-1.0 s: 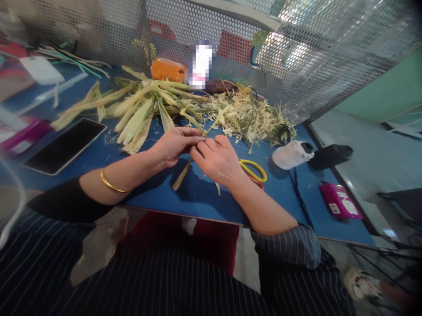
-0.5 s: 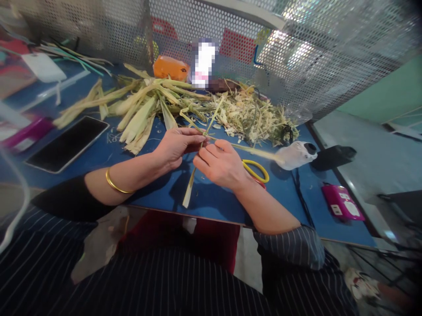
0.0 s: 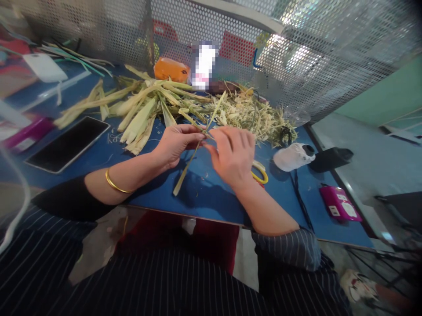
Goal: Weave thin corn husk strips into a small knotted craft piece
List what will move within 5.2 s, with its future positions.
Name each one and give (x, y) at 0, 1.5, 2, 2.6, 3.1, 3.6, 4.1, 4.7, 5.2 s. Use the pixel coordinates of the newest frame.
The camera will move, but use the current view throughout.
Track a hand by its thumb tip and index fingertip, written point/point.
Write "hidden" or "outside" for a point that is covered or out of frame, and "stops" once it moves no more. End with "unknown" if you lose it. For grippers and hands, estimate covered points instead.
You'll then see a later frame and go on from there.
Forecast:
woven corn husk strips: (205, 133) (204, 139) (208, 146) (208, 146) (206, 140) (204, 137) (202, 135) (208, 134) (203, 138)
left hand: (208, 136)/(205, 134) (210, 138)/(207, 140) (214, 150)/(210, 152) (213, 149)/(208, 153) (210, 140)/(207, 145) (209, 138)/(205, 143) (209, 135)/(207, 136) (203, 124)/(199, 129) (206, 137)/(206, 137)
right hand: (208, 147)/(206, 138) (212, 142)/(210, 146) (212, 140)/(216, 147) (211, 140)/(214, 147) (209, 140)/(210, 147) (206, 147)/(204, 145) (205, 148)/(202, 144) (217, 137)/(212, 139) (214, 141)/(208, 135)

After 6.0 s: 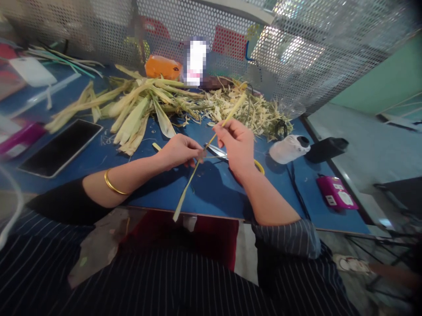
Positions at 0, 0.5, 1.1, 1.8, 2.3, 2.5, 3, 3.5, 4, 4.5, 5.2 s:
woven corn husk strips: (204, 147) (197, 142) (196, 138) (198, 137) (195, 138) (202, 140) (203, 143) (195, 134) (198, 137) (196, 137) (202, 141)
left hand: (206, 154)/(204, 158) (198, 139)/(195, 140) (204, 142)/(203, 141) (202, 137)/(200, 133) (201, 141)/(200, 137) (205, 145)/(205, 143) (208, 147)/(205, 146) (201, 134)/(197, 132) (201, 137)/(198, 134) (199, 137)/(193, 134) (201, 145)/(203, 144)
right hand: (216, 126)/(214, 131) (196, 154)/(194, 154) (185, 159)/(182, 158) (206, 135)/(208, 142) (200, 142)/(198, 145) (207, 133)/(213, 143) (205, 135)/(208, 143) (202, 143)/(202, 148) (231, 119)/(222, 122) (210, 142)/(212, 155) (208, 139)/(209, 146)

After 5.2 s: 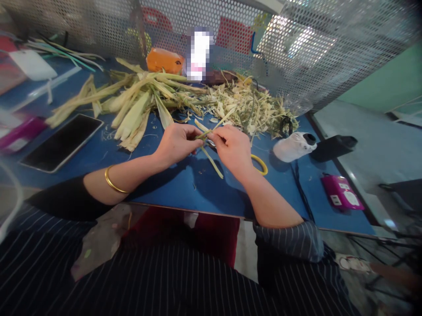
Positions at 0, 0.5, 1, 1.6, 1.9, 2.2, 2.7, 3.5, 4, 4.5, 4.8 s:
woven corn husk strips: (204, 137) (207, 146) (211, 164) (211, 163) (198, 137) (199, 137) (197, 133) (201, 131) (202, 131) (200, 128) (200, 126)
left hand: (203, 142)/(205, 141) (204, 150)/(209, 152) (209, 169)/(210, 172) (215, 170)/(203, 175) (207, 143)/(202, 147) (206, 140)/(204, 144) (205, 138)/(202, 141) (206, 134)/(204, 137) (205, 131)/(202, 133) (202, 129)/(199, 130) (208, 129)/(207, 132)
right hand: (209, 135)/(211, 143) (210, 135)/(210, 143) (225, 115)/(223, 132) (233, 112)/(221, 121) (214, 130)/(214, 133) (218, 128)/(216, 134) (225, 123)/(222, 125) (192, 148)/(191, 151) (186, 162)/(185, 160) (207, 137)/(204, 131) (206, 136)/(207, 139)

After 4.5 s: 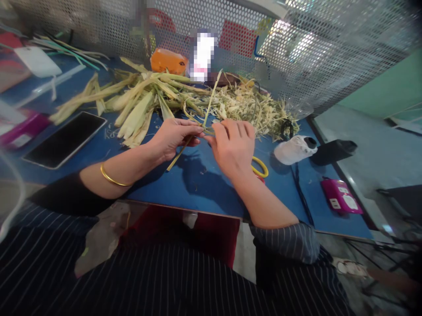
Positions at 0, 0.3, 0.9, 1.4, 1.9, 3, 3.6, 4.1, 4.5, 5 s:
woven corn husk strips: (203, 129) (204, 127) (199, 125) (209, 140) (210, 144) (208, 131) (207, 133) (205, 128) (201, 125) (201, 127)
left hand: (205, 130)/(202, 131) (211, 131)/(210, 133) (206, 128)/(199, 134) (215, 136)/(213, 146) (217, 145)/(212, 154) (212, 137)/(212, 136) (212, 141)/(210, 142) (209, 133)/(210, 134) (206, 129)/(207, 132) (205, 127)/(206, 132)
right hand: (210, 138)/(207, 132) (209, 137)/(209, 140) (222, 135)/(223, 144) (219, 128)/(215, 138) (218, 129)/(223, 143) (199, 154)/(191, 149) (193, 161)/(195, 166) (212, 136)/(214, 138) (210, 141)/(215, 151) (211, 142)/(217, 151)

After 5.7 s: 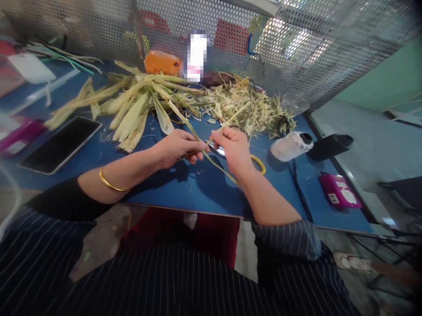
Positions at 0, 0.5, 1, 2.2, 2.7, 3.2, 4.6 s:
woven corn husk strips: (205, 145) (206, 152) (203, 129) (207, 130) (210, 138) (206, 141) (201, 134)
left hand: (211, 148)/(209, 153) (209, 162)/(208, 169) (209, 134)/(209, 133) (209, 137)/(213, 127) (212, 137)/(211, 139) (213, 143)/(208, 149) (205, 129)/(205, 135)
right hand: (212, 129)/(216, 145) (202, 143)/(207, 150) (210, 137)/(210, 143) (215, 128)/(215, 138) (214, 129)/(218, 141) (208, 133)/(216, 144) (202, 138)/(203, 146)

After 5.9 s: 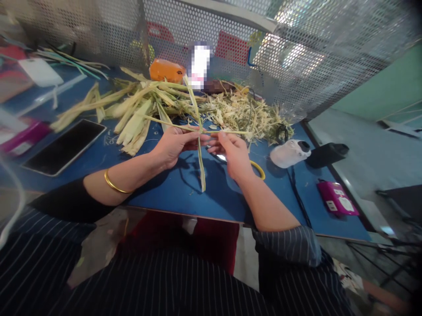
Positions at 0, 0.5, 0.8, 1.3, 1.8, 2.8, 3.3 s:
woven corn husk strips: (200, 132) (202, 137) (208, 139) (207, 143) (202, 141) (209, 167) (201, 147)
left hand: (205, 132)/(205, 135) (207, 141)/(205, 140) (210, 143)/(211, 137) (206, 135)/(208, 145) (207, 139)/(204, 144) (218, 174)/(213, 180) (207, 140)/(203, 145)
right hand: (217, 132)/(210, 139) (212, 140)/(212, 147) (213, 141)/(209, 138) (216, 143)/(207, 133) (211, 143)/(211, 139) (203, 146)/(205, 149) (205, 156)/(200, 157)

